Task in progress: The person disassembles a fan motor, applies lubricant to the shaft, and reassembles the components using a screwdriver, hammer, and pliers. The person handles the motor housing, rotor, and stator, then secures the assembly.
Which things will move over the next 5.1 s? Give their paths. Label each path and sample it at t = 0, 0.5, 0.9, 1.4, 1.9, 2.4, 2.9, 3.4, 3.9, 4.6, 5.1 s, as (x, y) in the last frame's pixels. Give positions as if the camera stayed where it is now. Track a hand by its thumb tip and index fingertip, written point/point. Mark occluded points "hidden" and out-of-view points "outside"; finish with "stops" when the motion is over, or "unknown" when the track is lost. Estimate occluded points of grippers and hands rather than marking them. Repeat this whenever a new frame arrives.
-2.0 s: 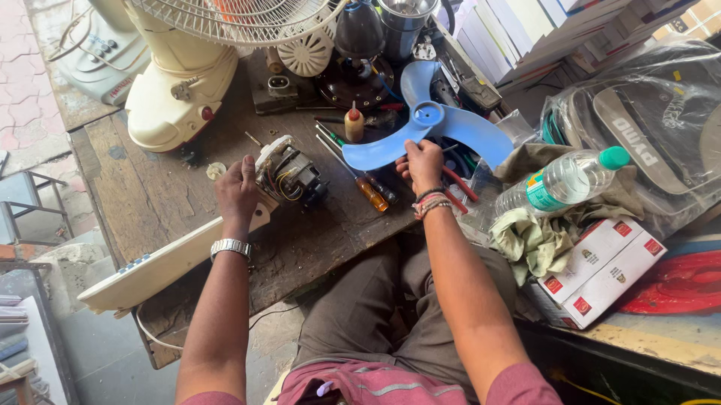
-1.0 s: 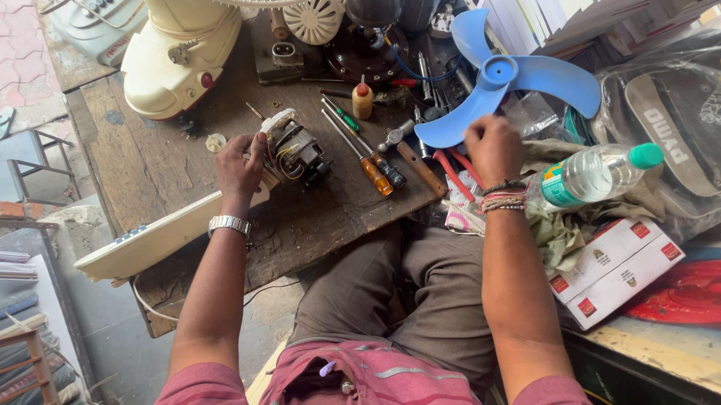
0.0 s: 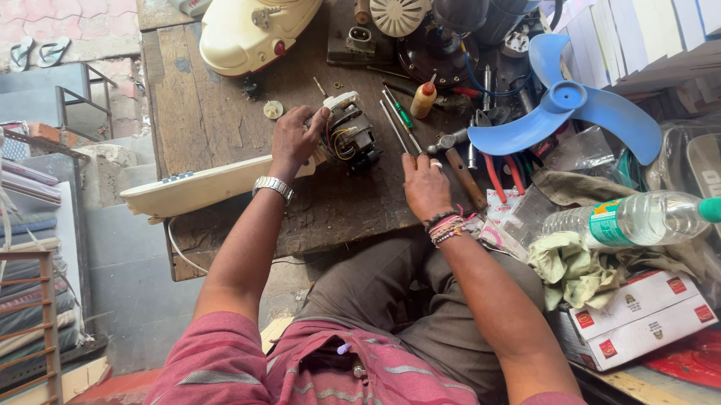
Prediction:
orange-handled screwdriver: (408, 155) (410, 155) (416, 163) (413, 176) (407, 181) (410, 163) stops
left hand: (326, 111)/(311, 125) (327, 106)/(311, 120) (327, 105)/(316, 113) (337, 101)/(323, 81) (343, 102)/(342, 100) (350, 104)/(344, 98) (349, 104)/(343, 97) (349, 101)/(343, 102) (348, 103)/(342, 107) (307, 121)/(305, 119) (337, 149)/(321, 146)
right hand: (407, 184)/(409, 156) (416, 181)/(425, 145) (406, 180)/(404, 164) (408, 194)/(418, 174) (403, 193)/(413, 178) (415, 185)/(414, 166) (359, 165)/(387, 145) (354, 167)/(376, 150) (355, 168)/(377, 153) (354, 174)/(379, 147) (354, 177)/(378, 149)

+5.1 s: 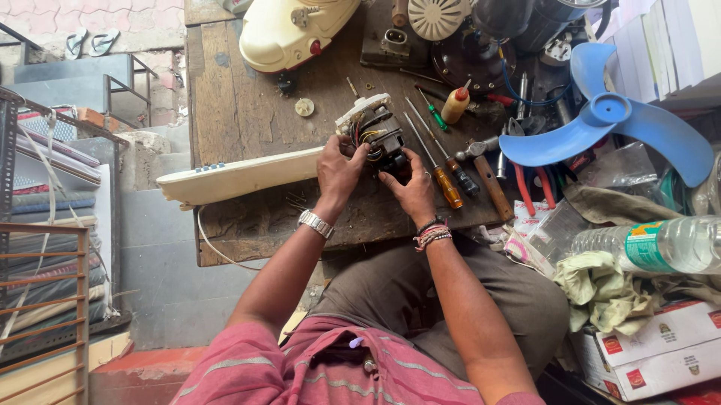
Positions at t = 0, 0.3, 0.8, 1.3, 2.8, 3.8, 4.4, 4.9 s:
left hand: (365, 145)/(350, 141) (360, 153)/(357, 148) (364, 177)/(360, 178) (354, 139)/(347, 122) (365, 154)/(363, 148) (371, 165)/(386, 149) (359, 165)/(364, 160) (358, 186)/(362, 177)

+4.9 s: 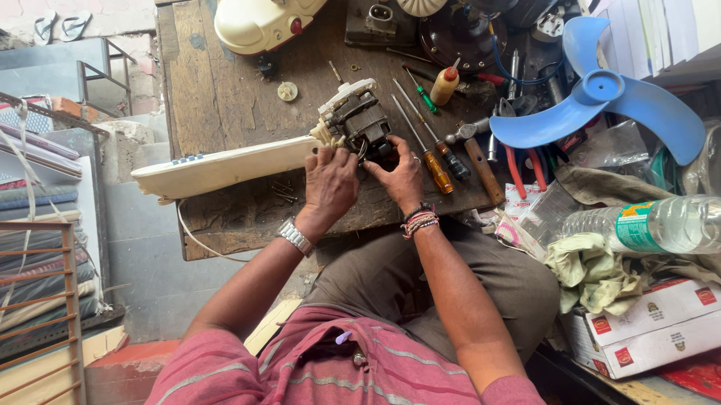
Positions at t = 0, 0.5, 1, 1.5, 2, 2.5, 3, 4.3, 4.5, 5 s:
left hand: (344, 174)/(347, 165) (364, 161)/(355, 161) (361, 150)/(354, 164) (363, 150)/(352, 159) (367, 86)/(347, 62) (366, 83)/(364, 83) (366, 81)/(364, 83) (363, 80)/(362, 82) (362, 80)/(359, 82) (369, 128)/(363, 80)
right hand: (365, 165)/(390, 138) (366, 164)/(389, 140) (369, 155)/(387, 141) (368, 157)/(388, 145) (368, 157)/(389, 146) (371, 159)/(389, 146) (376, 157)/(391, 147) (379, 167)/(392, 153) stops

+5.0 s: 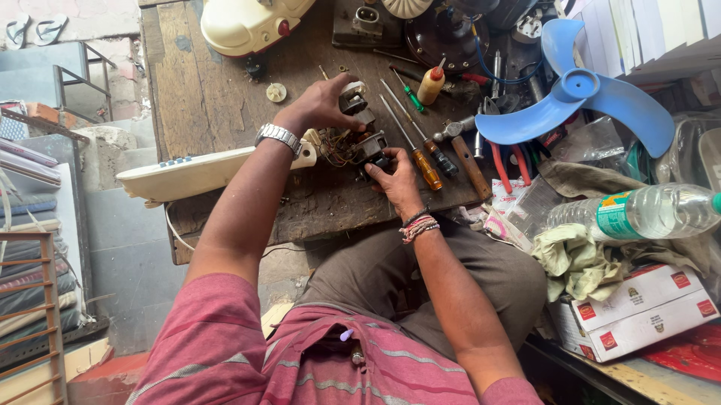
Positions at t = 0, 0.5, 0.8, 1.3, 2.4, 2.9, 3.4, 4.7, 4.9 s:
metal motor end cover with black gearbox: (371, 151) (370, 152) (372, 152) (371, 152) (372, 151) (372, 149) (373, 154) (341, 177) (341, 177)
left hand: (360, 130)/(353, 82) (355, 136)/(361, 74) (353, 132)/(360, 75) (355, 129)/(363, 73) (351, 124)/(351, 74) (351, 121)/(350, 74) (352, 124)/(350, 73) (364, 99)/(359, 85) (359, 96)/(358, 86)
right hand: (367, 167)/(381, 154) (367, 166)/(380, 154) (369, 166)/(381, 155) (369, 167)/(383, 156) (369, 169)/(385, 157) (368, 166)/(387, 155) (368, 171)/(384, 162) (368, 153)/(395, 126) (349, 143)/(388, 110)

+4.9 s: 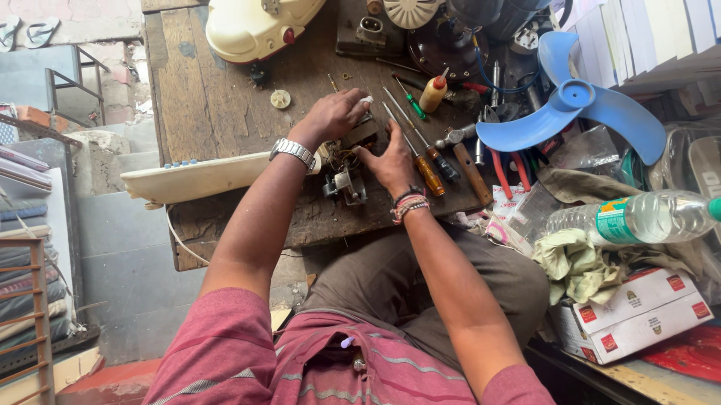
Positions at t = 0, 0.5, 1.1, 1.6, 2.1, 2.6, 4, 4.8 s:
fan motor on cream stand: (357, 126) (356, 124) (356, 123) (356, 122) (358, 118) (352, 117) (354, 110) (337, 89)
left hand: (366, 104)/(364, 94) (366, 97)/(363, 93) (364, 95)/(361, 95) (361, 89)/(359, 91) (361, 88)/(359, 89) (360, 85)/(357, 81) (358, 79)/(349, 74) (335, 56)/(340, 64)
right hand: (355, 149)/(393, 117) (338, 145)/(379, 116) (343, 146)/(378, 121) (342, 145)/(379, 117) (343, 139)/(379, 116) (362, 141)/(394, 121) (378, 153)/(376, 154) (379, 172)/(382, 163)

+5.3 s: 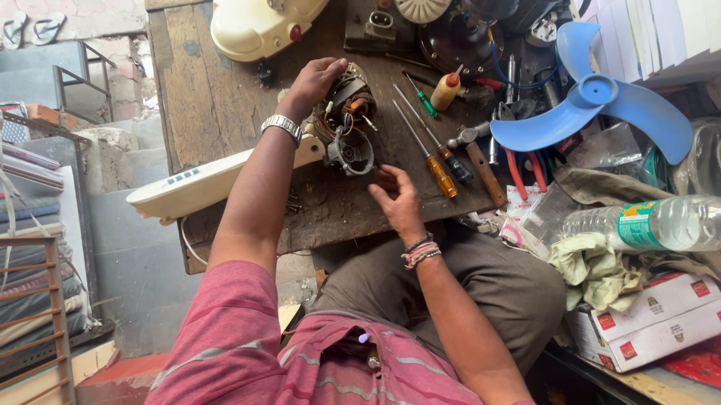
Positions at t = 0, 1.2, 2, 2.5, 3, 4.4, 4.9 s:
fan motor on cream stand: (348, 94) (360, 124) (360, 120) (360, 122) (363, 131) (358, 117) (364, 122)
metal motor end cover with black gearbox: (353, 152) (372, 182) (359, 180) (360, 184) (377, 185) (357, 178) (363, 184)
left hand: (345, 61)/(350, 73) (363, 89)/(359, 88) (360, 84)/(357, 88) (361, 88)/(356, 95) (369, 99)/(361, 98) (358, 82)/(354, 81) (363, 89)/(365, 93)
right hand: (370, 186)/(382, 165) (378, 207)/(376, 196) (350, 235)/(357, 192) (358, 222)/(364, 199) (386, 208)/(386, 196) (364, 202)/(365, 188) (392, 178)/(398, 170)

